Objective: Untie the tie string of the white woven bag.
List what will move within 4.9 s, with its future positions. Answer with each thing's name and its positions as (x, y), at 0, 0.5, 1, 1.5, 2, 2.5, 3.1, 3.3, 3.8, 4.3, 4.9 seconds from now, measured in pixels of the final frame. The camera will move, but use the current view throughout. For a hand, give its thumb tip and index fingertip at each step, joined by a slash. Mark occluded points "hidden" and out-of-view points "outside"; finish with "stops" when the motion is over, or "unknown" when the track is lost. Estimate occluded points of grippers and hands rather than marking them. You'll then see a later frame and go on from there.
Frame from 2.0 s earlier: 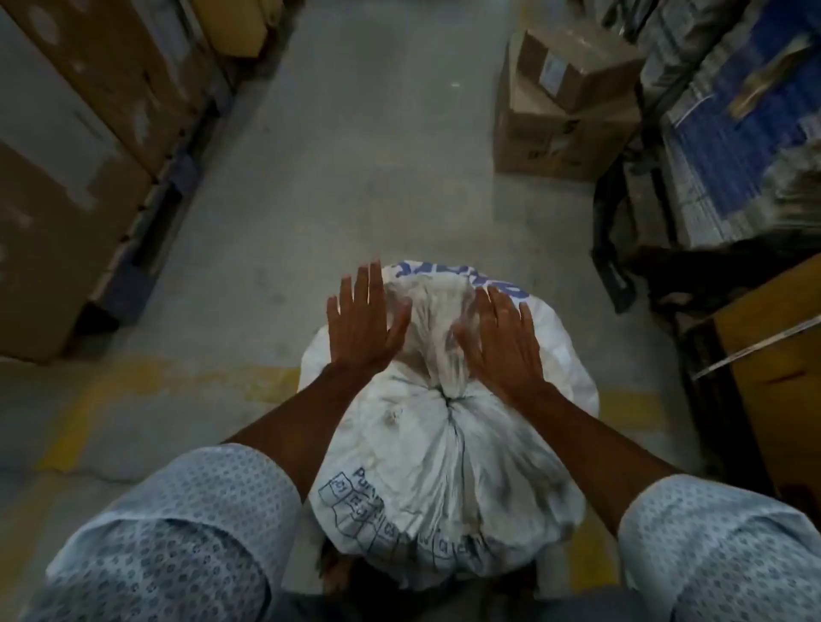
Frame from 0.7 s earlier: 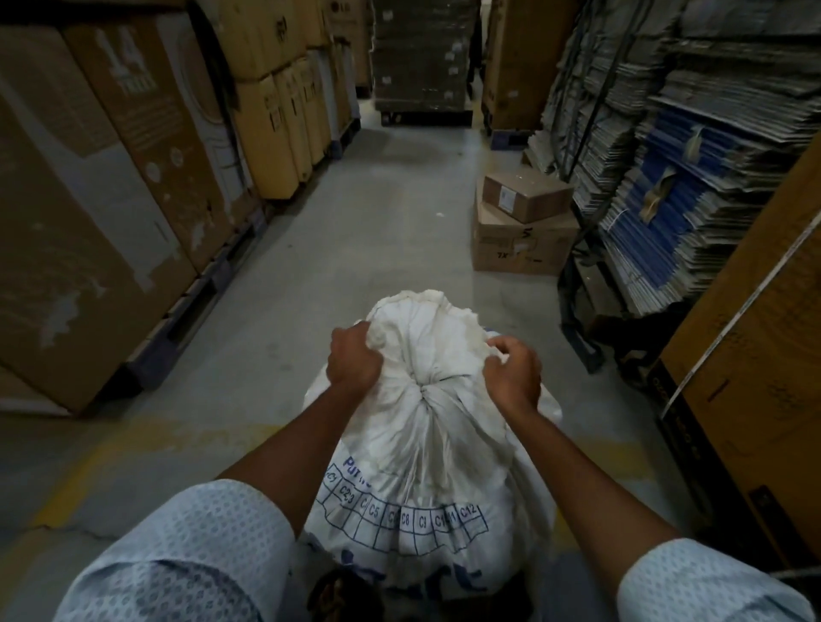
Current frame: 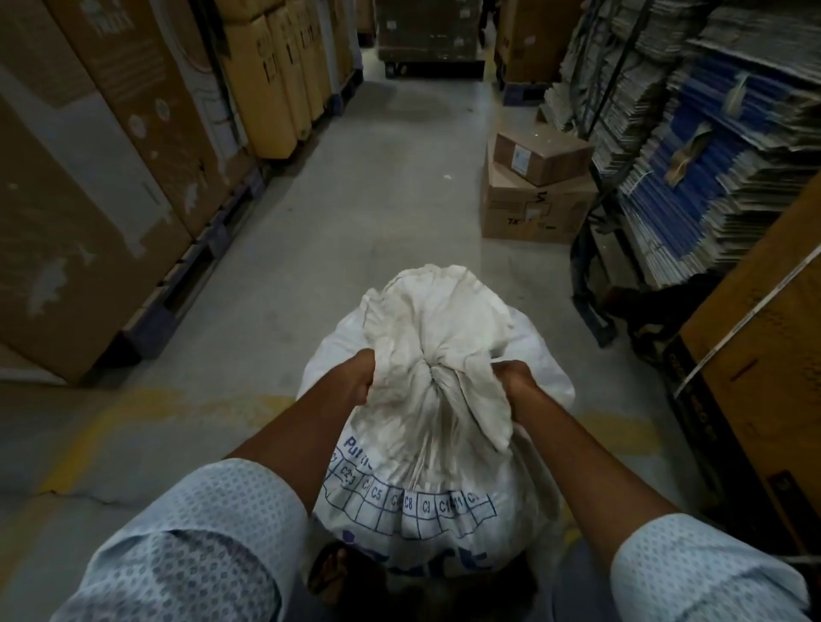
white woven bag: (436, 431) (436, 428) (437, 428) (435, 420) (439, 411) (432, 408) (432, 408) (432, 408) (432, 408) (427, 416) (419, 408)
black tie string: hidden hidden (436, 377) (436, 377) (436, 377) (434, 376) (432, 373) (430, 364) (428, 359) (539, 400) (736, 526)

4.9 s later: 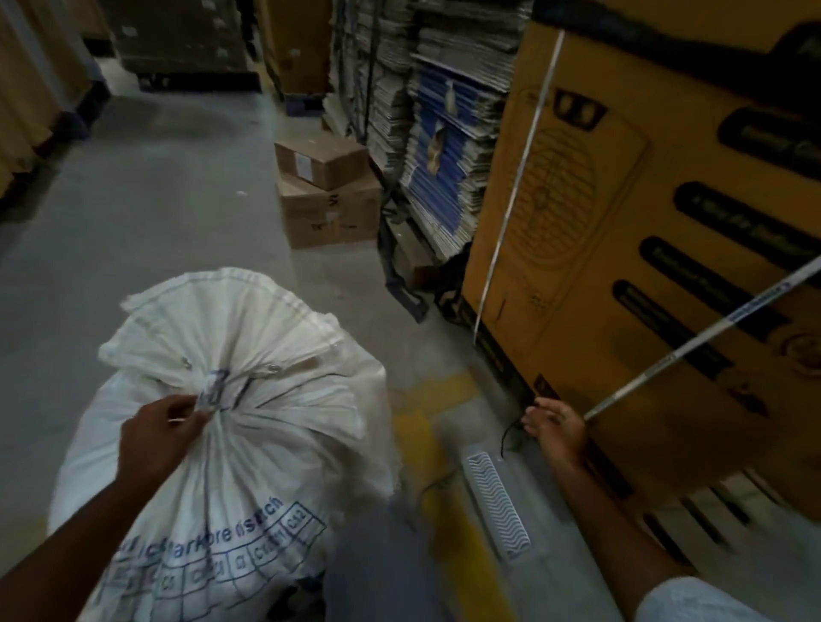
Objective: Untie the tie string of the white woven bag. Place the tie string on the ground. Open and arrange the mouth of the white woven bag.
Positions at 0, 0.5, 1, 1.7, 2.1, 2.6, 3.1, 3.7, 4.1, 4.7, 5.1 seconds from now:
white woven bag: (228, 449) (269, 436) (269, 436) (269, 436) (269, 436) (269, 436) (269, 436) (263, 440) (257, 448) (252, 459) (262, 461)
black tie string: (508, 432) (514, 474) (502, 482) (510, 471) (500, 487) hidden hidden hidden hidden hidden hidden
right hand: (530, 413)/(535, 408) (527, 485)/(527, 479) (506, 509)/(506, 511) (518, 497)/(525, 496) (527, 551)/(513, 545) (497, 488)/(493, 491) (361, 330)/(353, 341) (197, 358)/(261, 318) (198, 406)/(181, 390) (142, 410)/(161, 433) (205, 431)/(242, 413)

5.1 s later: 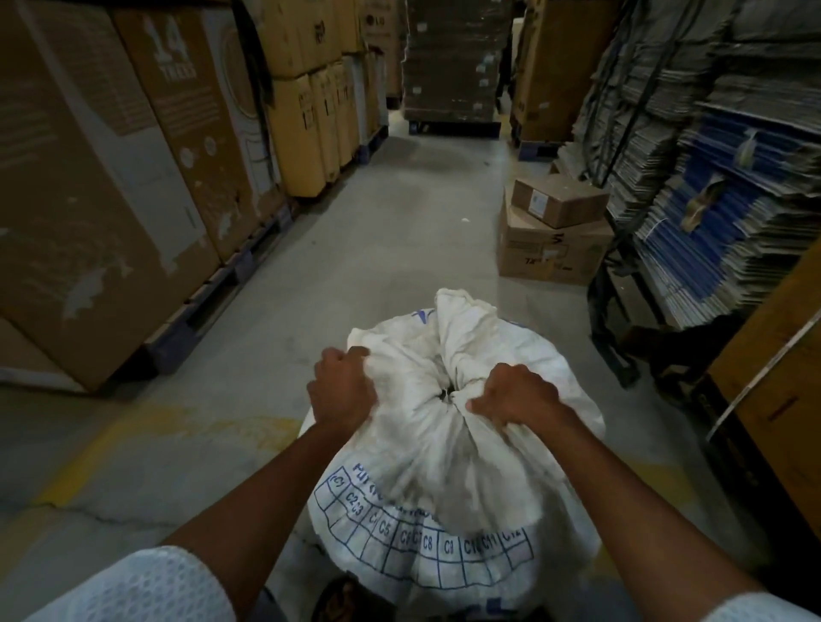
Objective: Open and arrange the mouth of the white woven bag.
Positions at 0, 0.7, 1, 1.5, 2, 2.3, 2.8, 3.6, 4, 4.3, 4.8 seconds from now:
left hand: (367, 381)/(359, 346) (401, 403)/(406, 395) unknown
right hand: (466, 402)/(494, 401) (493, 389)/(495, 398) unknown

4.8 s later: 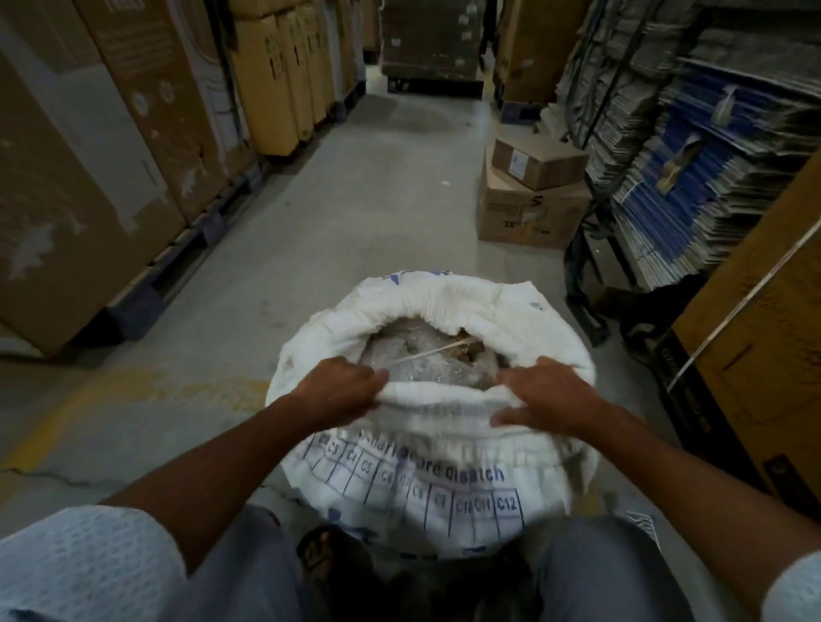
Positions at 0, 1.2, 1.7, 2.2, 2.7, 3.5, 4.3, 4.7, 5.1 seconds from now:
white woven bag: (432, 417) (453, 409) (466, 399) (445, 394) (433, 398) (425, 390) (436, 406) (437, 402) (436, 393)
left hand: (383, 399)/(380, 377) (480, 338)/(493, 317) (499, 287)/(490, 282) (433, 245)/(411, 271) (384, 339)/(371, 286) (358, 284)/(362, 263) (373, 392)/(374, 307) (403, 321)/(409, 296) (392, 327)/(370, 276)
right hand: (489, 416)/(501, 379) (503, 377)/(527, 344) (562, 350)/(543, 353) (512, 325)/(511, 272) (446, 330)/(445, 290) (443, 279)/(452, 257) (494, 393)/(514, 314) (457, 317)/(463, 299) (473, 305)/(496, 290)

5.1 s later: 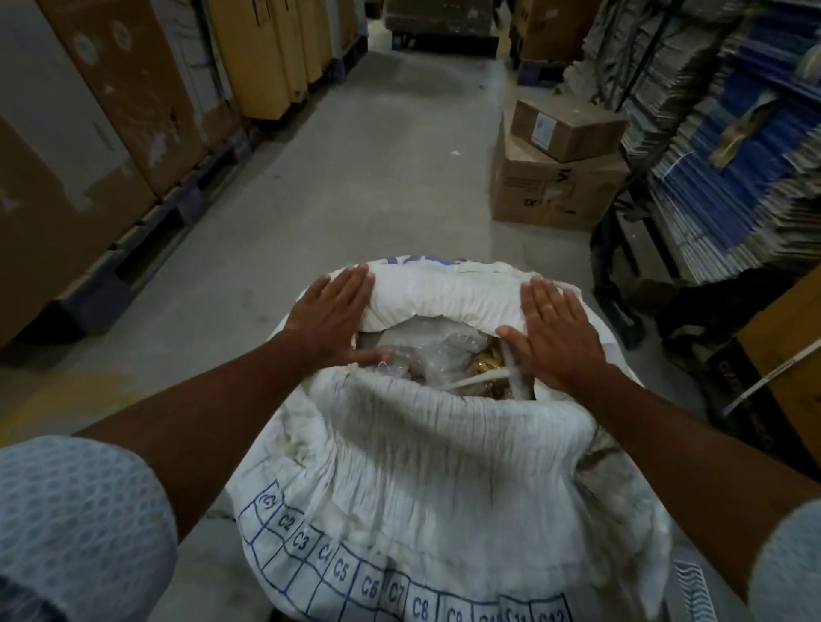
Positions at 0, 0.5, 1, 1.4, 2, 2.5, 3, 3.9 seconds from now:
white woven bag: (449, 442) (449, 450) (443, 470) (454, 489) (446, 487) (450, 455) (440, 440) (442, 452)
left hand: (391, 353)/(362, 278) (408, 339)/(376, 279) (360, 502)/(383, 442) (312, 470)/(328, 467) (403, 395)/(401, 386) (394, 405)/(372, 308) (396, 412)/(379, 337) (376, 513)/(339, 372)
right hand: (503, 324)/(531, 298) (504, 316)/(537, 273) (516, 477)/(552, 376) (588, 499)/(580, 489) (524, 444)/(516, 417) (513, 411)/(560, 331) (507, 395)/(543, 338) (496, 481)/(561, 377)

